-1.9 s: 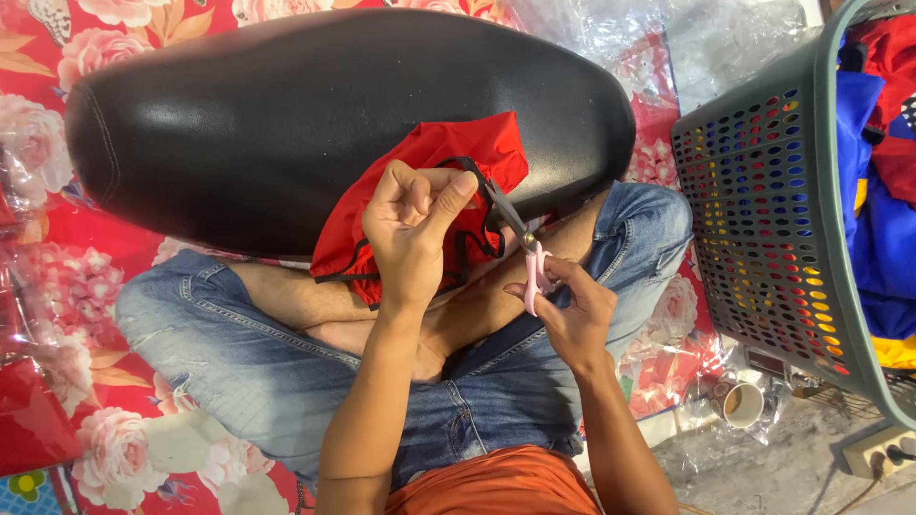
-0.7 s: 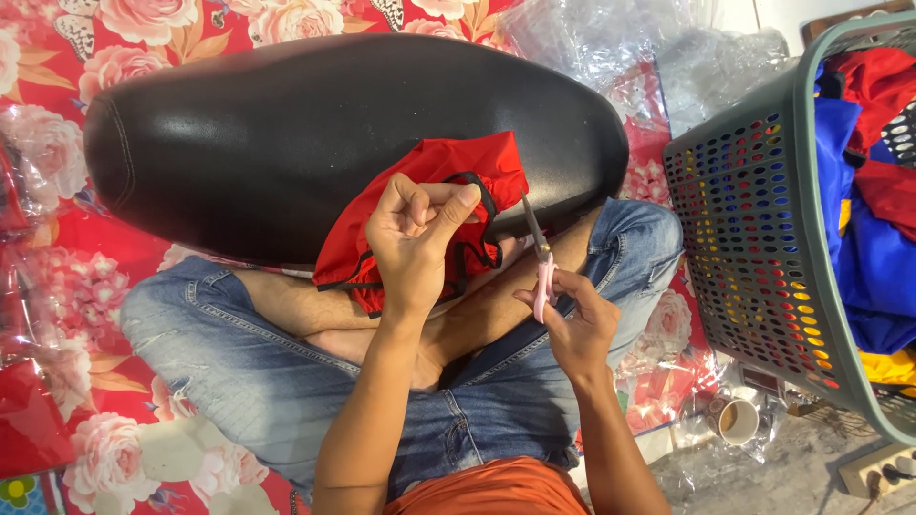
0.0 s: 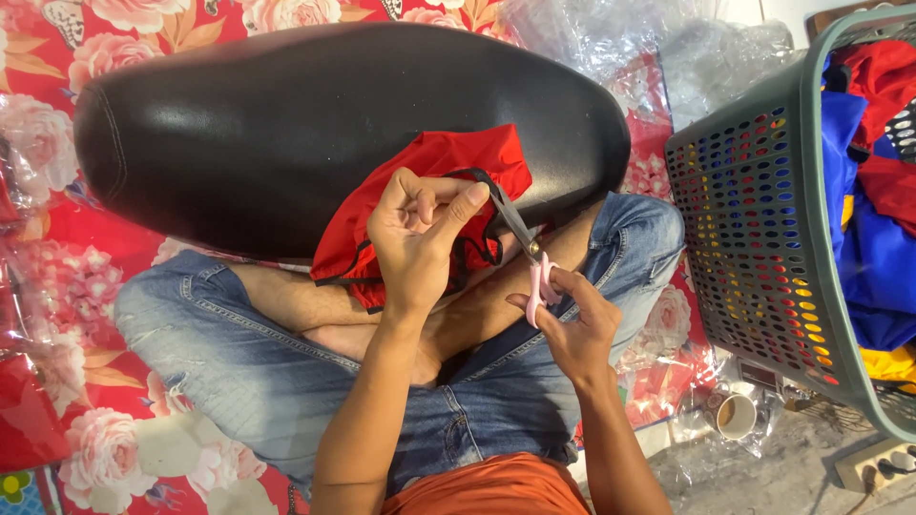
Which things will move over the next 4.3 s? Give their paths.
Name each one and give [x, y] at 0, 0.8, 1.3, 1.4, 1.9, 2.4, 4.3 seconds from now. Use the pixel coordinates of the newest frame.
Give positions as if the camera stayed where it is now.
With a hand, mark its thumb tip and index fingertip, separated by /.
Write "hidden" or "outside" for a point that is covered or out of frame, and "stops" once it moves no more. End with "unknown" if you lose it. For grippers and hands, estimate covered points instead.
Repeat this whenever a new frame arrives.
red fabric cover with black trim: [432, 206] [432, 207] [431, 207] [431, 207] [430, 206] [430, 206] [366, 242]
left hand: [480, 184]/[430, 225] [479, 183]/[430, 223] [478, 184]/[427, 219] [478, 184]/[428, 219] [478, 185]/[429, 216] [480, 184]/[428, 216] [205, 204]/[157, 170]
right hand: [514, 298]/[544, 278] [514, 299]/[542, 279] [512, 297]/[537, 278] [511, 296]/[537, 278] [510, 296]/[533, 277] [513, 296]/[534, 278] [614, 83]/[631, 60]

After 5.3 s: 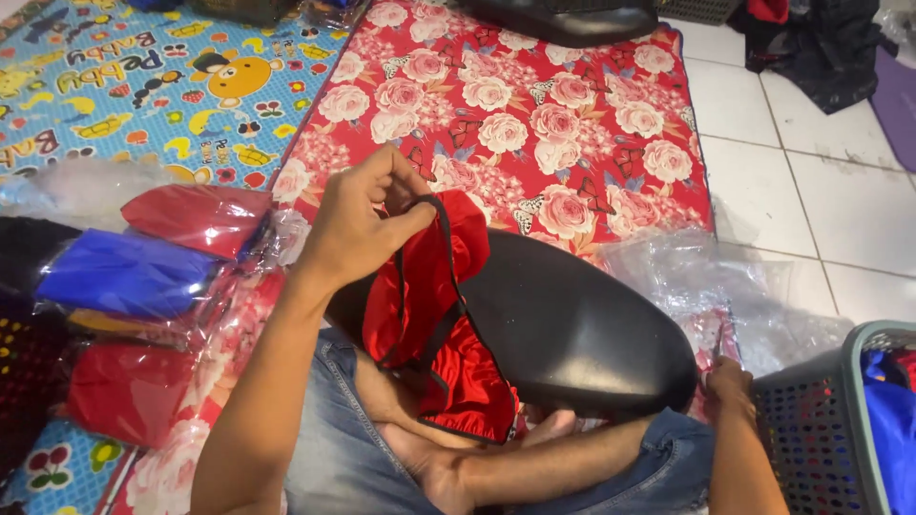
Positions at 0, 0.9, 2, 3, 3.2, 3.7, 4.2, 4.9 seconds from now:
red fabric cover with black trim: [434, 318] [476, 325] [509, 322] [570, 319] [579, 321] [529, 301] [545, 312] [529, 331]
left hand: [432, 212]/[422, 201] [545, 271]/[543, 260] [452, 270]/[457, 280] [532, 310]/[536, 273] [553, 294]/[561, 293] [481, 232]/[498, 232] [447, 306]/[447, 308] [455, 311]/[444, 329]
right hand: [712, 375]/[710, 365] [574, 305]/[599, 282] [551, 299]/[553, 311] [595, 297]/[592, 306] [576, 305]/[578, 313] [545, 294]/[544, 289] [626, 289]/[621, 301] [556, 314]/[556, 326]

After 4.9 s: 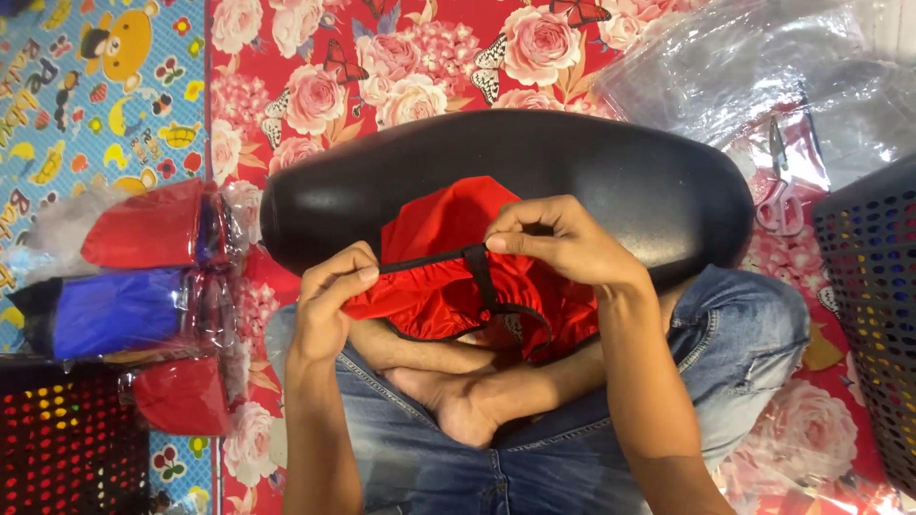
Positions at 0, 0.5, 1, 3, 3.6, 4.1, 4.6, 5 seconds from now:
red fabric cover with black trim: [465, 269] [470, 270] [458, 274] [457, 259] [447, 258] [456, 258] [433, 252] [460, 249]
left hand: [373, 273]/[374, 295] [395, 266]/[397, 281] [369, 275]/[373, 278] unknown
right hand: [484, 242]/[487, 258] [483, 236]/[484, 245] [478, 253]/[478, 269] [493, 200]/[490, 220] [497, 195]/[494, 212] [502, 192]/[509, 203] [494, 192]/[503, 196] [507, 210]/[520, 208]

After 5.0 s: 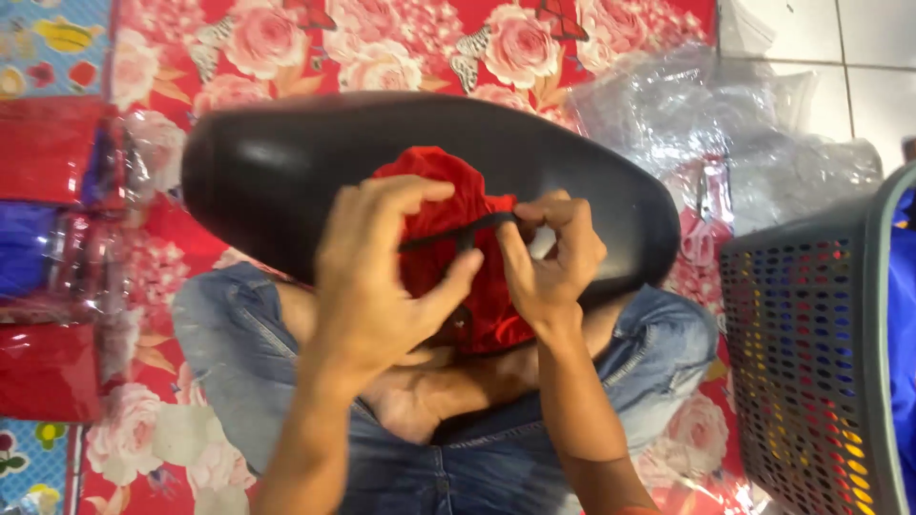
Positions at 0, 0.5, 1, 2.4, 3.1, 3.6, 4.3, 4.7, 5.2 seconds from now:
red fabric cover with black trim: [451, 243] [413, 237] [409, 257] [438, 274] [431, 267] [425, 267] [404, 271] [413, 261] [427, 253]
left hand: [466, 247]/[454, 197] [439, 237]/[440, 235] [334, 220]/[332, 221] [364, 246]/[370, 265] [327, 228]/[335, 223] [416, 259]/[406, 223] [299, 240]/[311, 243] [292, 244]/[295, 254] [257, 252]/[259, 266]
right hand: [508, 211]/[521, 211] [463, 230]/[471, 226] [473, 225]/[462, 224] [484, 233]/[482, 260] [491, 199]/[491, 201] [458, 219]/[456, 234] [450, 221]/[444, 225] [502, 201]/[500, 217] [568, 182]/[566, 196]

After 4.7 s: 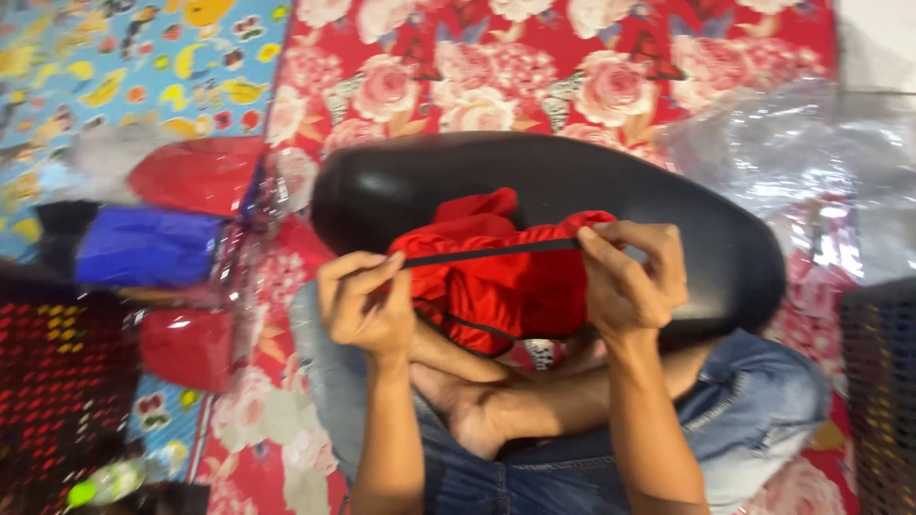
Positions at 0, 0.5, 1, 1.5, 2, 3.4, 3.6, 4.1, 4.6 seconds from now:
red fabric cover with black trim: [494, 272] [507, 266] [509, 270] [483, 271] [495, 266] [487, 277] [478, 282] [493, 271] [501, 277]
left hand: [395, 251]/[398, 258] [368, 256]/[368, 267] [449, 262]/[453, 256] [500, 268]/[489, 236] [420, 235]/[421, 239] [416, 233]/[426, 241] [415, 244]/[418, 244] [461, 268]/[445, 210] [447, 232]/[450, 239]
right hand: [579, 223]/[577, 238] [646, 208]/[643, 221] [573, 214]/[565, 218] [522, 234]/[521, 228] [568, 214]/[564, 233] [549, 237]/[550, 260] [519, 255]/[518, 256] [566, 230]/[564, 243] [535, 234]/[536, 243]

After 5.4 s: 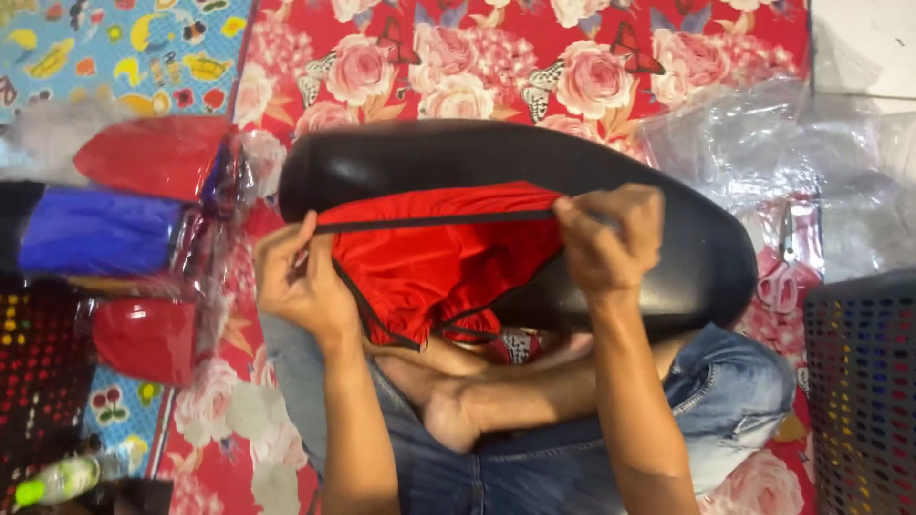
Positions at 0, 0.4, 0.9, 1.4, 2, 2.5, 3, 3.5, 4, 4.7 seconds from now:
red fabric cover with black trim: [425, 257] [453, 272] [513, 121] [501, 219] [508, 224] [523, 211] [527, 207] [529, 209] [524, 226] [530, 229]
left hand: [330, 215]/[318, 218] [402, 234]/[405, 220] [445, 3]/[459, 9] [427, 144]/[428, 132] [354, 225]/[350, 230] [448, 226]/[419, 196] [437, 214]/[436, 211] [416, 217]/[412, 217] [378, 220]/[376, 227] [441, 229]/[447, 222]
right hand: [556, 205]/[553, 208] [523, 211]/[522, 207] outside [567, 147]/[583, 129] [582, 213]/[580, 226] [513, 201]/[524, 202] [516, 213]/[517, 218] [494, 229]/[506, 217] [581, 216]/[577, 228] [553, 208]/[554, 199]

